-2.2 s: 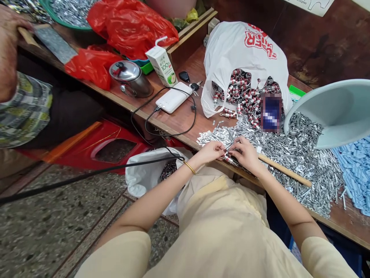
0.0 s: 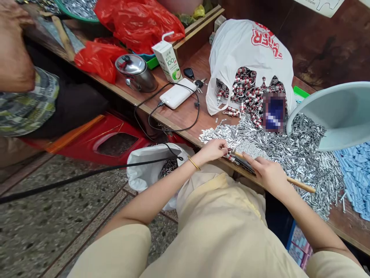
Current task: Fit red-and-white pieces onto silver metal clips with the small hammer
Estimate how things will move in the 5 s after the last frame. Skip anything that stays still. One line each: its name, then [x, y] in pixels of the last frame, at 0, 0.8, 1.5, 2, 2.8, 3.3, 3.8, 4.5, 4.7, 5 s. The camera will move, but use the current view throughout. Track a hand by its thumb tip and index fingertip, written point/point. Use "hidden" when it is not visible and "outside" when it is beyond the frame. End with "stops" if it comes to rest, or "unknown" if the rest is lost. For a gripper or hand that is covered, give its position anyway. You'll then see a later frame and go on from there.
small wooden-handled hammer: [271, 171] [272, 173] [274, 161] stops
red-and-white piece with metal clip: [229, 156] [229, 155] [233, 150] [235, 163] [245, 155] [242, 156] [243, 157] [246, 163] stops
left hand: [225, 151]/[225, 153] [224, 151]/[228, 153] [226, 152]/[239, 147] [228, 160]/[237, 158] [241, 156]/[244, 154] [240, 155]/[242, 154] [240, 155]/[245, 154] [241, 162]/[247, 165] [245, 164]/[249, 165] [245, 161]/[246, 162]
right hand: [255, 166]/[242, 154] [254, 164]/[243, 152] [288, 155]/[283, 151] [290, 155]/[287, 155] [252, 153]/[248, 154] [247, 153]/[243, 156] [248, 156]/[245, 155] [251, 166]/[244, 162] [254, 167]/[247, 165] [257, 163]/[252, 160]

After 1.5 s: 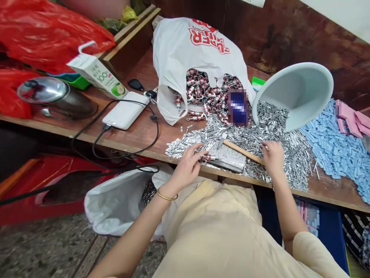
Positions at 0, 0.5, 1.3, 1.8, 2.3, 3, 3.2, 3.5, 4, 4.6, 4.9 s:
red-and-white piece with metal clip: [205, 158] [210, 170] [216, 159] [215, 161] [214, 162] [216, 169] [219, 170] [220, 169] [199, 164] stops
left hand: [197, 162]/[210, 152] [201, 170]/[211, 165] [213, 161]/[215, 159] [212, 161]/[214, 159] [211, 161]/[215, 159] [210, 170]/[217, 170] [215, 171]/[220, 170] [216, 167]/[218, 167] [201, 160]/[199, 161] stops
right hand: [260, 146]/[255, 143] [263, 145]/[261, 145] [222, 156]/[219, 158] [219, 156]/[216, 161] [219, 160]/[216, 159] [221, 170]/[214, 169] [225, 171]/[218, 170] [229, 165]/[225, 162] [242, 143]/[241, 147] [252, 143]/[247, 144] [244, 143]/[242, 147]

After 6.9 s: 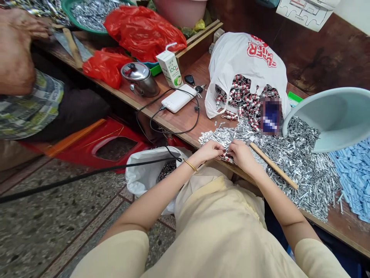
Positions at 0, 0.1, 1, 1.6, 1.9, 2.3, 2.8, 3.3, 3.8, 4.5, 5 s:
small wooden-handled hammer: [272, 164] [272, 164] [268, 171] [271, 171] [268, 174] [267, 173] [271, 167] stops
red-and-white piece with metal clip: [227, 157] [227, 157] [228, 158] [228, 159] [227, 157] [228, 154] [230, 151] [235, 153] [236, 156] [241, 158] [248, 167]
right hand: [231, 151]/[229, 156] [231, 151]/[228, 156] [258, 168]/[248, 157] [259, 168]/[249, 156] [256, 170]/[246, 159] [256, 168]/[246, 157] [263, 163]/[256, 154] [283, 155]/[279, 156] [243, 155]/[237, 156] [245, 159]/[242, 157] [250, 169]/[248, 166]

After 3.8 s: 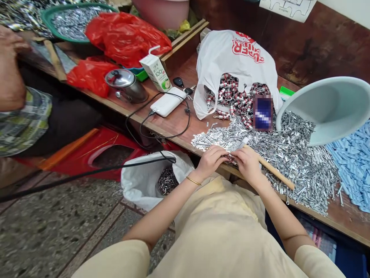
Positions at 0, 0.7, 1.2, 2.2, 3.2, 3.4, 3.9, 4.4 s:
red-and-white piece with metal clip: [229, 157] [233, 158] [239, 167] [220, 157] stops
left hand: [228, 158]/[228, 156] [231, 158]/[230, 162] [237, 168]/[238, 170] [220, 155]/[217, 157] stops
right hand: [236, 155]/[230, 156] [237, 159]/[234, 157] [241, 170]/[239, 166] [246, 155]/[245, 152] [230, 150]/[224, 148] [230, 150]/[225, 150] [233, 148]/[232, 149] [220, 149]/[215, 151]

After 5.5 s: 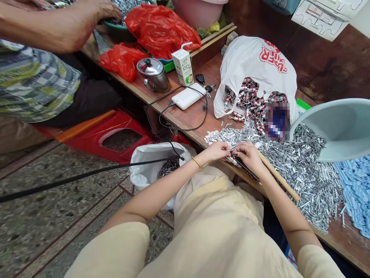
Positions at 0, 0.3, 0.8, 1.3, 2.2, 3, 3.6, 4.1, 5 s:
red-and-white piece with metal clip: [231, 158] [232, 158] [232, 158] [233, 157] [231, 158] [232, 157] [232, 155] [239, 150] [228, 168]
left hand: [229, 154]/[229, 156] [229, 154]/[229, 156] [228, 155]/[229, 156] [231, 155]/[229, 155] [229, 154]/[229, 156] [227, 153]/[228, 156] [228, 152]/[233, 151] [233, 153]/[238, 151] [219, 169]/[222, 168]
right hand: [234, 152]/[232, 155] [234, 151]/[231, 154] [233, 152]/[232, 155] [241, 153]/[239, 151] [259, 169]/[249, 157] [257, 169]/[247, 156] [259, 166]/[251, 154] [268, 165]/[261, 154] [251, 176]/[247, 168]

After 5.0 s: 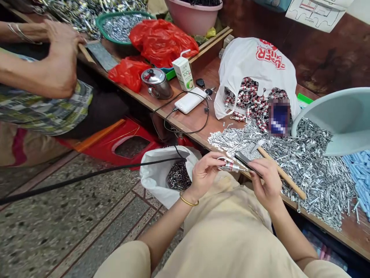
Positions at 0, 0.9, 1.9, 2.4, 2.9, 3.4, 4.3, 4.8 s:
small wooden-handled hammer: [279, 170] [280, 170] [273, 183] [282, 176] [278, 171] stops
red-and-white piece with metal clip: [230, 165] [231, 155] [234, 157] [239, 162] [230, 160] hidden hidden hidden
red-and-white piece with metal clip: hidden hidden hidden hidden hidden hidden [234, 126] [235, 152]
left hand: [221, 167]/[224, 166] [234, 156]/[228, 149] [237, 156]/[232, 152] [236, 161]/[239, 151] [224, 155]/[234, 157] unknown
right hand: [253, 172]/[248, 164] [275, 168]/[278, 165] [270, 182]/[260, 165] [280, 180]/[274, 165] [275, 174]/[269, 162] [296, 171]/[294, 161] [297, 163]/[298, 164] [299, 161]/[297, 162]

